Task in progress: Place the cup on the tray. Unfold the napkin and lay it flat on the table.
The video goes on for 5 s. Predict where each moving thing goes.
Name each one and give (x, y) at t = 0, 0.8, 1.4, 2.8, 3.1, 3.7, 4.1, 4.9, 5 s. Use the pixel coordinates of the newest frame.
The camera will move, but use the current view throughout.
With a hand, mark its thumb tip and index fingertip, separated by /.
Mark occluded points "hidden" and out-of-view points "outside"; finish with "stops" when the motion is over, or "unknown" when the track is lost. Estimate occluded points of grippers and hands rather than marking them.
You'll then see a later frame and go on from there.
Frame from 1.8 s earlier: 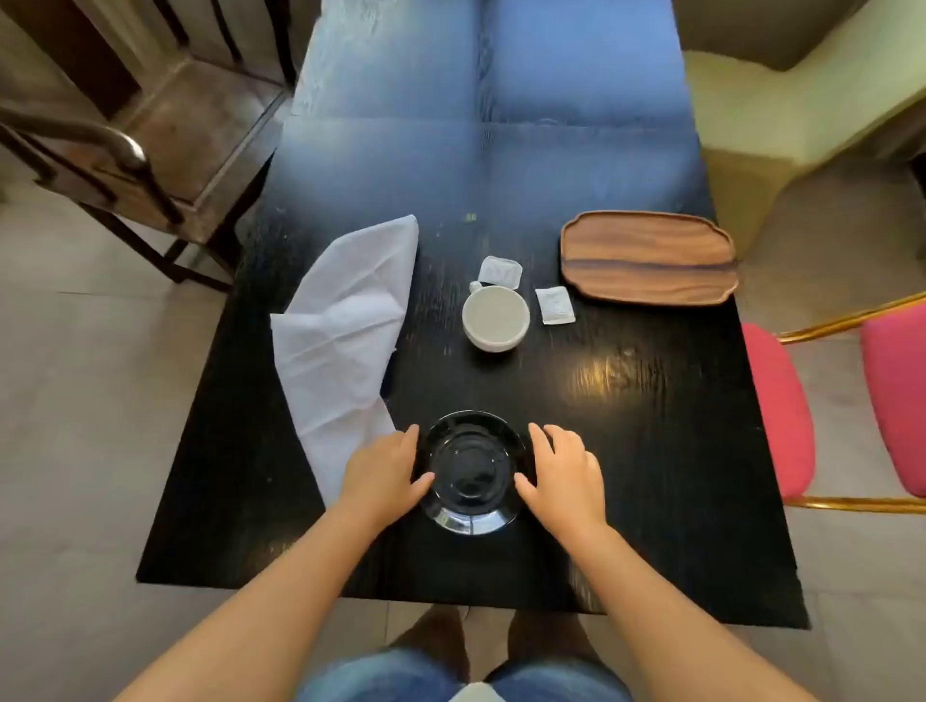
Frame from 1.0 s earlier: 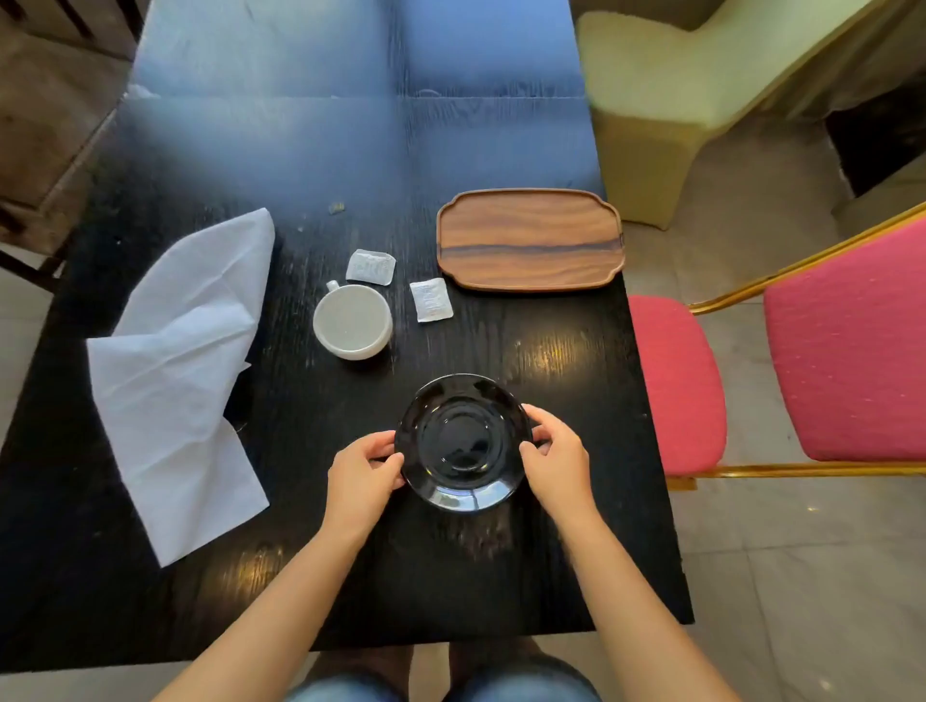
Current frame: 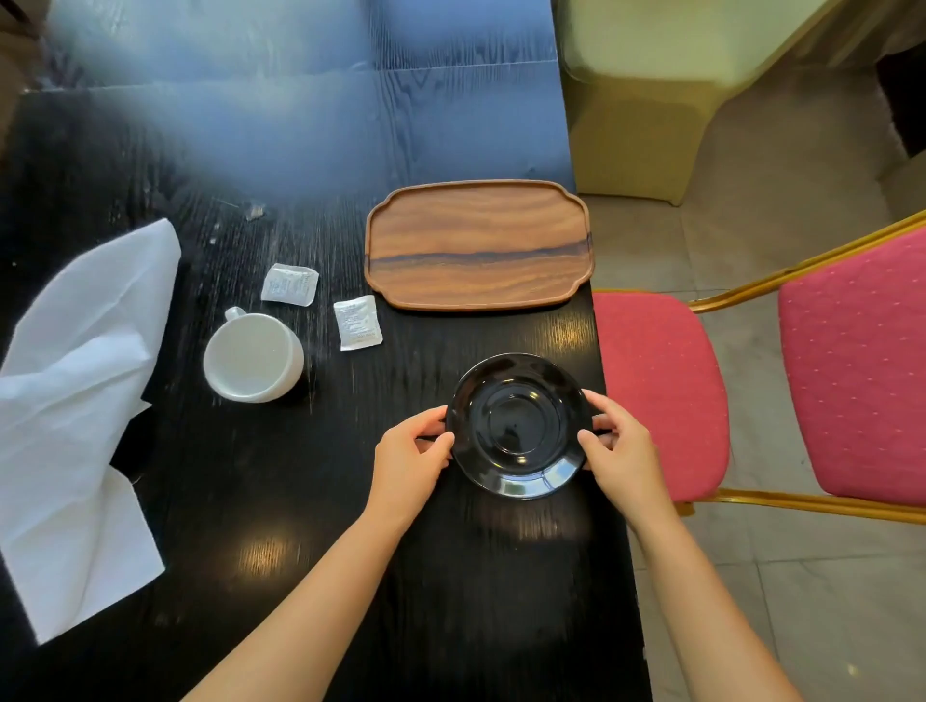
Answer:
white cup: (253, 356) (253, 355) (298, 424) (528, 418) stops
left hand: (447, 434)/(450, 403) (245, 448)/(243, 384) (280, 532)/(285, 458) (491, 432)/(486, 392) (494, 434)/(481, 390) (490, 436)/(481, 394) (397, 448)/(396, 443) outside outside
right hand: (583, 433)/(577, 388) (312, 414)/(279, 374) (347, 477)/(321, 453) (559, 438)/(564, 399) (566, 431)/(567, 388) (568, 434)/(564, 393) (527, 436)/(525, 415) (94, 617)/(72, 562) (93, 619)/(82, 568)

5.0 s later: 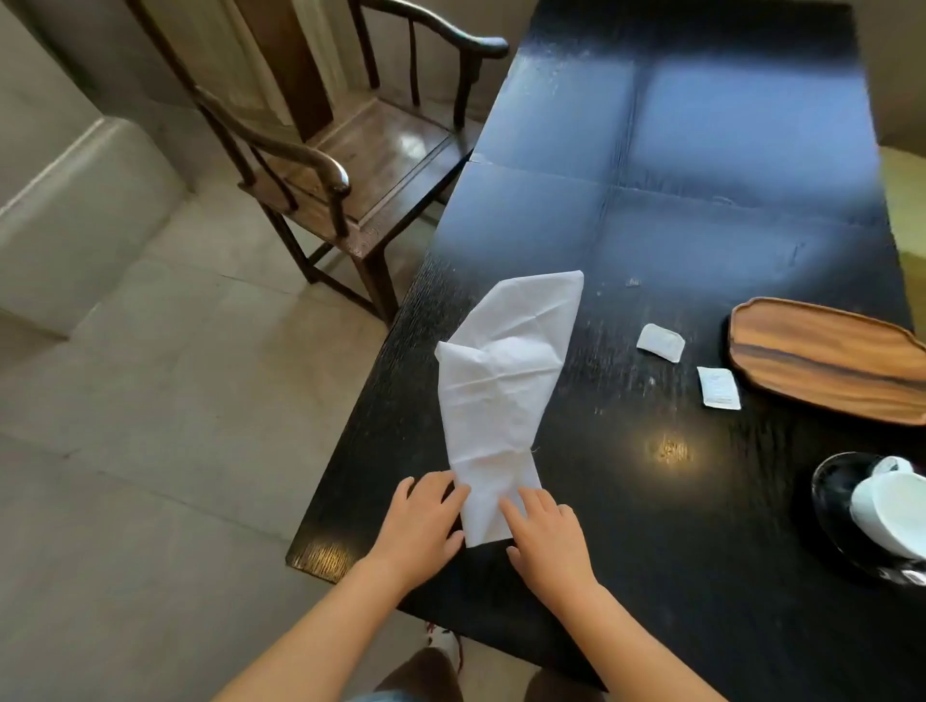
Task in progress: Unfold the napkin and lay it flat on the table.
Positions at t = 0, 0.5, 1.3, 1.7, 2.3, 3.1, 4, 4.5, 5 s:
white cloth napkin: (496, 395) (500, 382) (539, 346) (599, 330) (639, 314) (643, 164) (528, 438) (527, 463) (522, 471)
left hand: (464, 526)/(469, 475) (482, 494)/(477, 504) (585, 106)/(601, 108) (731, 23)/outside (741, 21)/(703, 47) outside (369, 552)/(374, 545) (362, 574)/(364, 568) (423, 578)/(424, 527)
right hand: (513, 543)/(507, 502) (523, 533)/(520, 525) (590, 151)/(577, 152) outside outside outside (637, 637)/(634, 630) (646, 676)/(634, 652) (584, 634)/(592, 594)

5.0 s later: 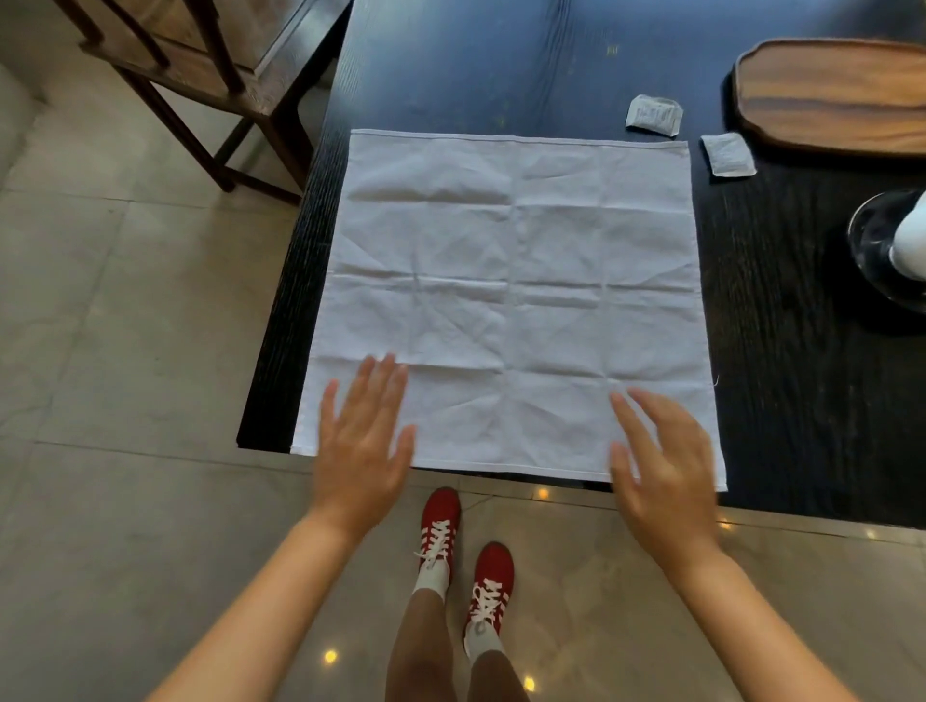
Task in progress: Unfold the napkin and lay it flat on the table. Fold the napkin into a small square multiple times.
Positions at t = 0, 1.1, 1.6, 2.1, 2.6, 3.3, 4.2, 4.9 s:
white cloth napkin: (511, 294) (511, 294) (511, 294) (511, 294) (511, 294) (507, 296) (513, 295) (505, 271)
left hand: (410, 417)/(400, 361) (508, 323)/(507, 277) (421, 255)/(392, 211) (463, 197)/(459, 154) (443, 216)/(433, 164) (388, 464)/(408, 436) (383, 289)/(391, 286) (383, 187)/(386, 189)
right hand: (616, 433)/(616, 392) (534, 305)/(540, 263) (603, 271)/(635, 230) (568, 197)/(581, 157) (601, 217)/(622, 170) (601, 499)/(593, 451) (650, 320)/(640, 315) (613, 201)/(613, 207)

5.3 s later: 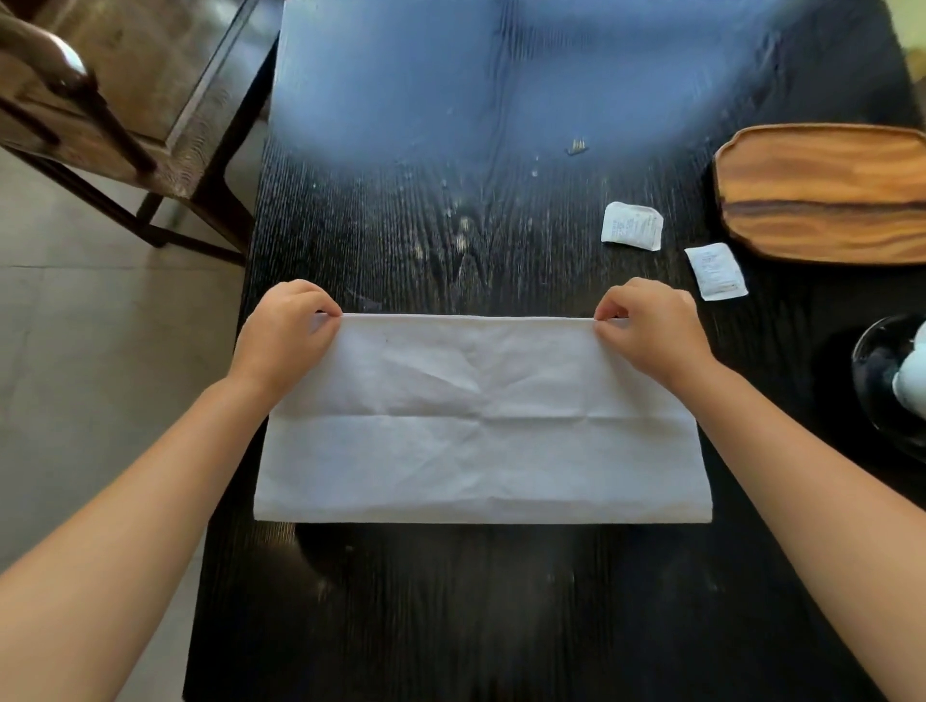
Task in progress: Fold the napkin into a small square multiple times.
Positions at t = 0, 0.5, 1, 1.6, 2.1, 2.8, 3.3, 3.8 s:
white cloth napkin: (483, 418) (489, 467) (495, 495) stops
left hand: (328, 316)/(334, 318) (329, 360)/(335, 360) (489, 431)/(485, 378) (387, 430)/(365, 367) (505, 544)/(488, 468) (396, 544)/(368, 470) (399, 560)/(366, 481) (606, 626)/(592, 536)
right hand: (603, 317)/(602, 320) (617, 360)/(612, 367) (514, 433)/(513, 381) (631, 433)/(658, 376) (632, 433)/(656, 376) (445, 559)/(458, 485) (635, 556)/(659, 489) (679, 578)/(735, 527)

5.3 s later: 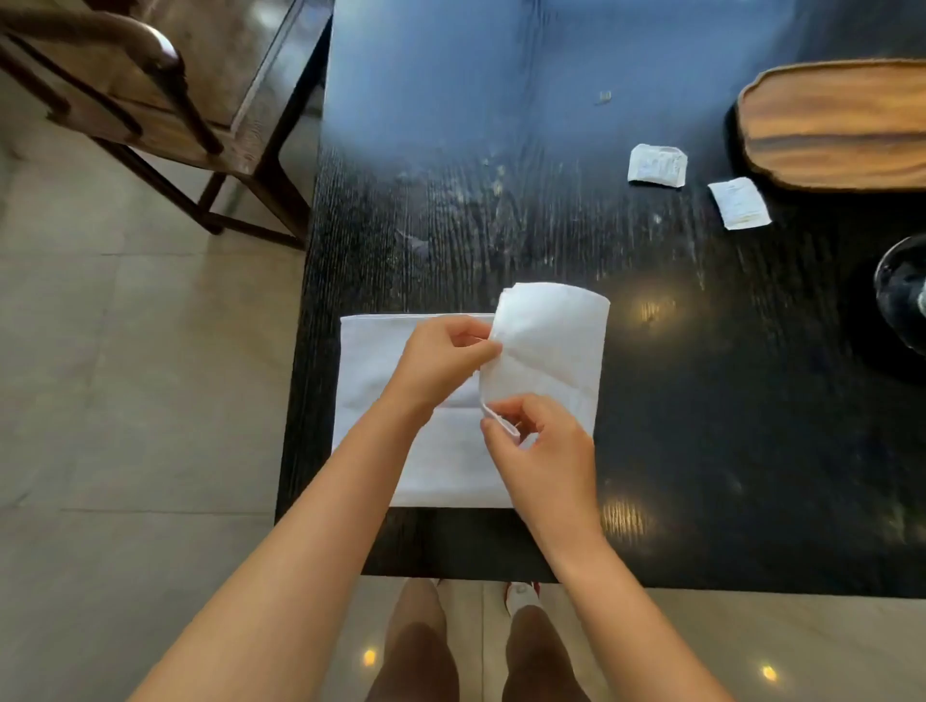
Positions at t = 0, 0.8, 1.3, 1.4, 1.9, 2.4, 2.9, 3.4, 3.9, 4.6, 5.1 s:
white cloth napkin: (477, 394) (428, 409) (455, 409) (495, 420) (598, 452) (598, 452) (598, 452) (598, 452) (596, 453) (588, 503) (592, 505)
left hand: (497, 345)/(507, 339) (337, 368)/(344, 371) (363, 369)/(360, 367) (401, 377)/(398, 374) (509, 409)/(501, 363) (507, 410)/(504, 360) (506, 412)/(503, 360) (632, 503)/(624, 441) (553, 510)/(538, 446) (476, 571)/(508, 516) (492, 527)/(502, 500)
right hand: (480, 414)/(483, 411) (334, 485)/(329, 473) (403, 477)/(419, 413) (439, 485)/(457, 421) (538, 469)/(552, 412) (657, 392)/(678, 340) (559, 505)/(575, 442) (653, 504)/(671, 442) (656, 506)/(667, 444) (666, 616)/(648, 529) (685, 542)/(676, 522)

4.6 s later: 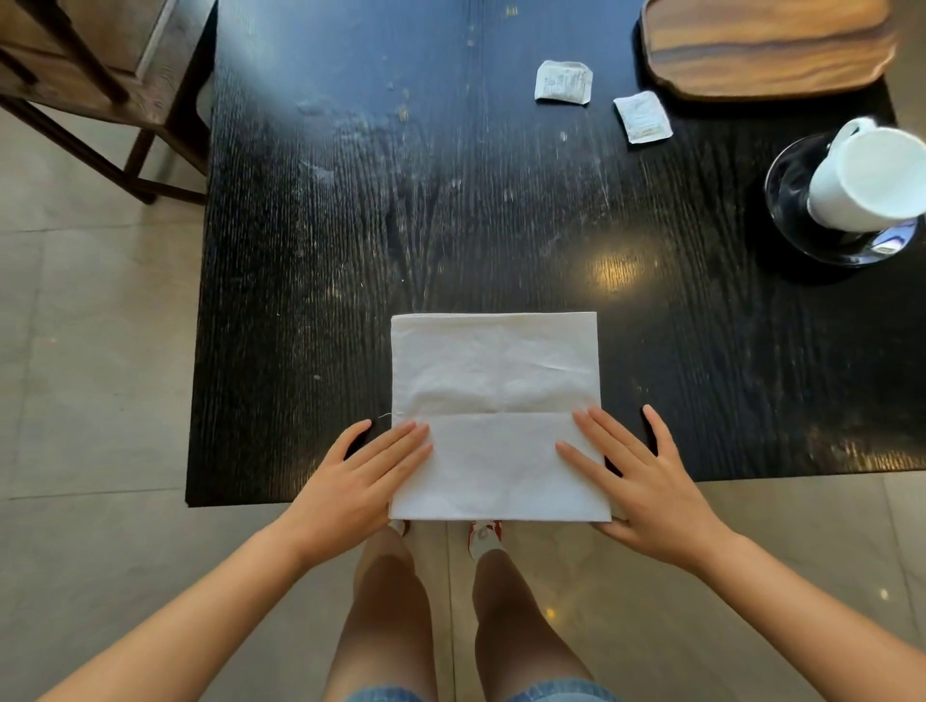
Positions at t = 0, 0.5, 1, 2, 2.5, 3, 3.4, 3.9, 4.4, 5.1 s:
white cloth napkin: (498, 415) (499, 415) (500, 362) (496, 359) (501, 361) (489, 372) (497, 373) (509, 388) (507, 387) (503, 341)
left hand: (394, 490)/(424, 436) (404, 444)/(417, 421) (403, 378)/(401, 385) (485, 363)/(477, 304) (472, 367)/(466, 314) (473, 332)/(472, 274) (544, 342)/(516, 264) (507, 355)/(501, 299) (469, 425)/(474, 398) (455, 371)/(455, 366)
right hand: (574, 514)/(559, 438) (591, 445)/(581, 426) (598, 377)/(597, 394) (569, 361)/(580, 307) (549, 367)/(552, 309) (531, 471)/(547, 414) (590, 469)/(549, 437) (557, 479)/(546, 471) (549, 453)/(540, 430) (545, 357)/(549, 371)

